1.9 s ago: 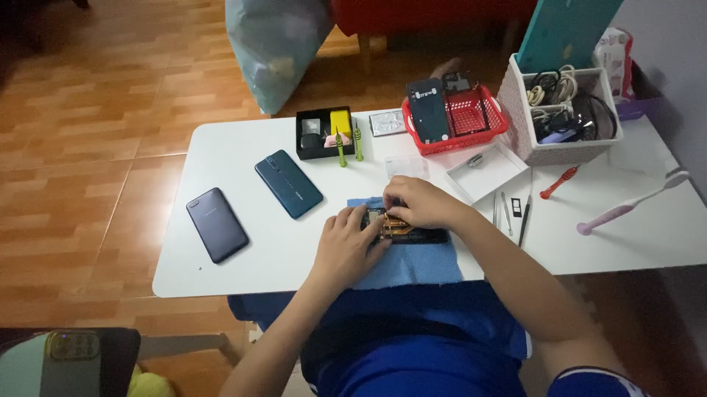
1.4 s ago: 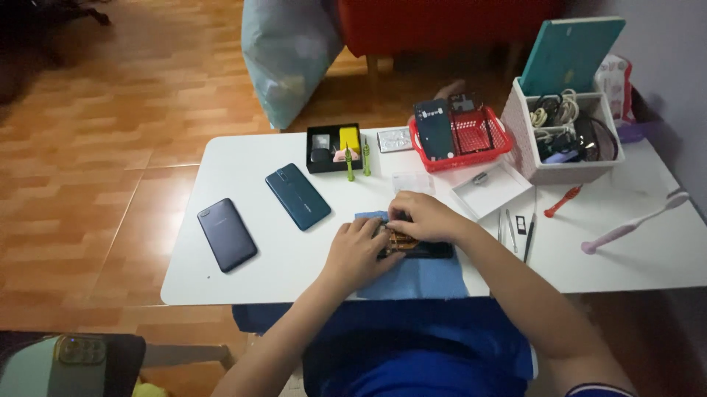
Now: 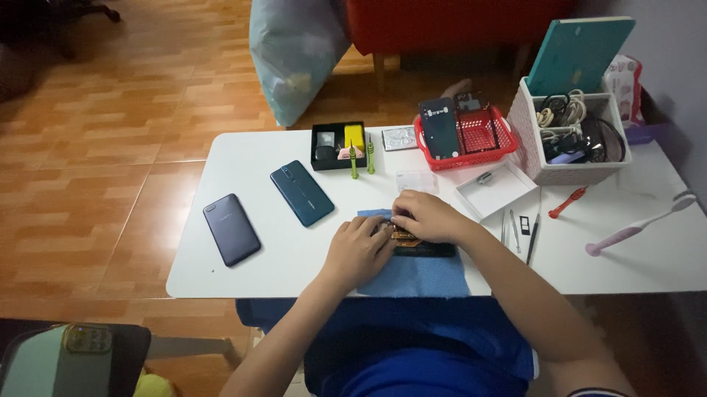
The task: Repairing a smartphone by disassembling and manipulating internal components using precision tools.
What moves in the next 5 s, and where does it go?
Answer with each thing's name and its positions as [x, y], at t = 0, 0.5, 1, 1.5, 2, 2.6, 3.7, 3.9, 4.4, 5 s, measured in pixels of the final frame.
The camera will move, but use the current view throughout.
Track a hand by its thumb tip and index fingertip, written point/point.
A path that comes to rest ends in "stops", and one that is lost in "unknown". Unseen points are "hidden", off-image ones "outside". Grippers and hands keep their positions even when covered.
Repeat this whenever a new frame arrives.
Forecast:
left hand: [394, 241]/[392, 229] [392, 241]/[390, 232] [380, 249]/[383, 229] stops

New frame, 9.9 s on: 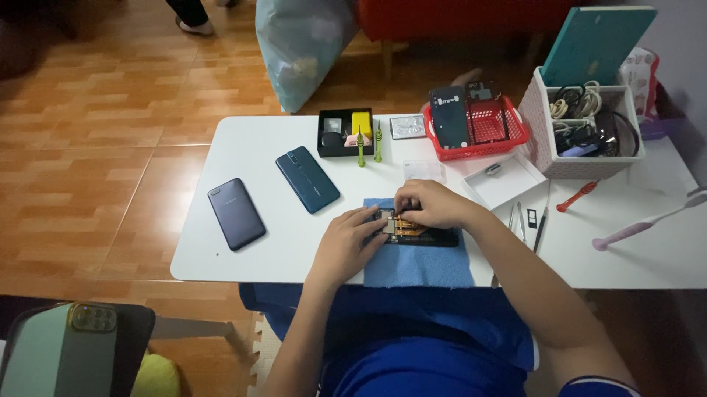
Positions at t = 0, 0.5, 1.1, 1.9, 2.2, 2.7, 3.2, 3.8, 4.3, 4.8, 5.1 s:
flat metal pry tool: [510, 218] [510, 218] [510, 218] [504, 244] [504, 241] [506, 237] [509, 231] [507, 233] [506, 234] [506, 237] [494, 234]
left hand: [387, 236]/[387, 220] [385, 238]/[387, 222] [385, 242]/[388, 235] stops
right hand: [404, 216]/[399, 212] [405, 218]/[401, 215] [415, 197]/[411, 192] [500, 255]/[500, 236] [505, 247]/[502, 228] [492, 258]/[498, 230] [491, 241]/[504, 220] [495, 236]/[507, 218] [493, 236]/[504, 220] [483, 247]/[496, 224] [478, 259]/[486, 232]

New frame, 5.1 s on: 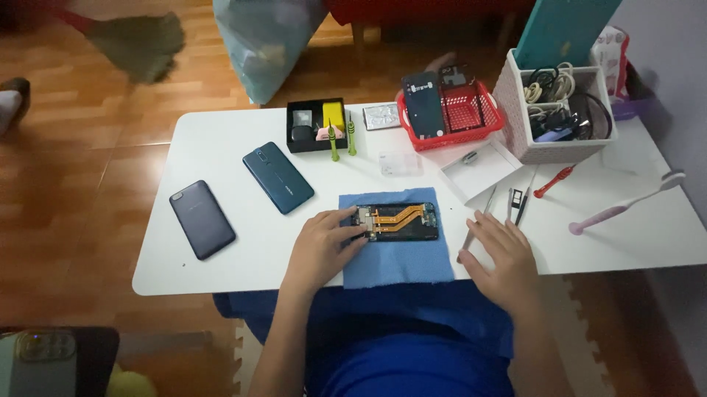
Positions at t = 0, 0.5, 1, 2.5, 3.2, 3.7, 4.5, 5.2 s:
teal smartphone: [278, 178] [278, 178] [278, 178] [278, 178] [278, 178] [278, 178] [278, 193] [265, 213]
black SIM card tray: [516, 198] [516, 206] [515, 224] [523, 235] [528, 224] [531, 228] [524, 229] [521, 228]
left hand: [363, 241]/[365, 228] [363, 244]/[366, 228] [364, 242]/[365, 230] [364, 243]/[366, 227] [364, 244]/[365, 226] [364, 243]/[366, 228] [317, 239]/[299, 214] [288, 236]/[276, 217]
right hand: [459, 251]/[466, 223] [515, 215]/[513, 196] [512, 230]/[512, 216] [532, 226]/[539, 220] [538, 219]/[537, 214] [540, 219]/[537, 216] [534, 223]/[532, 216] [530, 221]/[528, 216]

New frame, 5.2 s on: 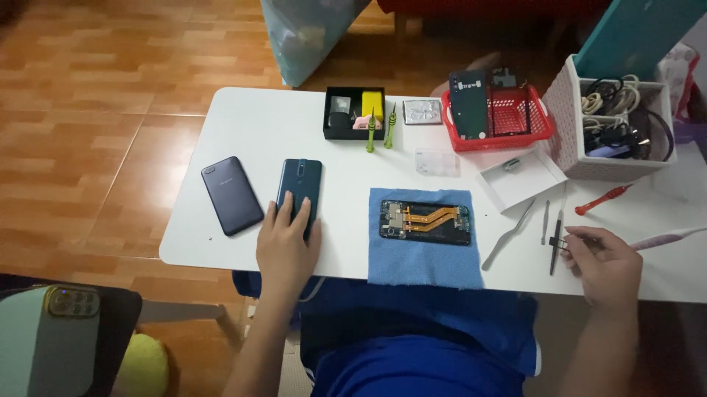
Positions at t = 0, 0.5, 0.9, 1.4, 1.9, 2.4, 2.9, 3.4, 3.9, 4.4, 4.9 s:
teal smartphone: [298, 196] [273, 177] stops
black SIM card tray: [559, 244] [559, 244] [559, 244] [560, 242] [555, 243] [559, 238] [574, 233] [575, 232] [574, 231] [577, 232] [593, 258]
left hand: [317, 221]/[307, 201] [307, 201]/[282, 174] [303, 198]/[270, 174] [375, 221]/[356, 188] [387, 240]/[375, 209] [386, 241]/[376, 210] stops
right hand: [569, 237]/[567, 232] [567, 239]/[566, 231] [569, 238]/[568, 231] [570, 239]/[568, 232] [568, 240]/[570, 232] [568, 243]/[573, 232] [577, 239]/[582, 233] [581, 239]/[586, 235] [582, 240]/[586, 237] [587, 239]/[585, 237] [583, 232]/[584, 224]

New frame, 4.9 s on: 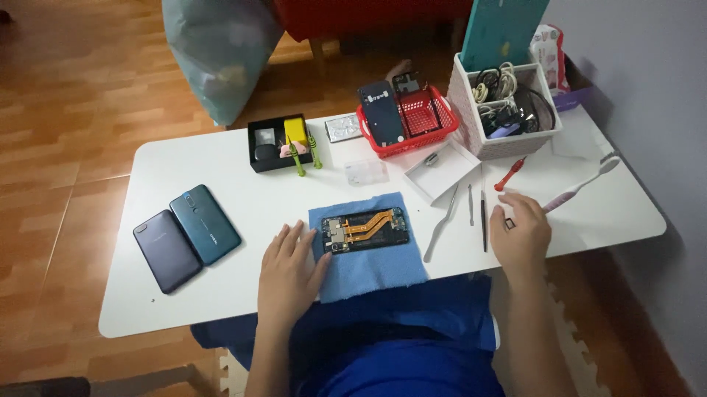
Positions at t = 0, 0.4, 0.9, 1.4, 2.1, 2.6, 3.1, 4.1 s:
black phone midframe: [415, 104] [415, 104] [415, 104] [415, 104] [412, 93] [409, 98] [396, 133] [360, 225]
left hand: [329, 255]/[315, 232] [329, 255]/[315, 231] [323, 257]/[314, 238] [264, 265]/[232, 240] [298, 256]/[280, 222] [298, 253]/[284, 226] [299, 252]/[284, 225] [343, 253]/[337, 201]
right hand: [499, 205]/[498, 197] [504, 189]/[503, 187] [480, 249]/[475, 245] [467, 264]/[449, 258] [402, 122]/[409, 111] [399, 130]/[401, 127] [402, 95]/[402, 99] [374, 234]/[372, 199]

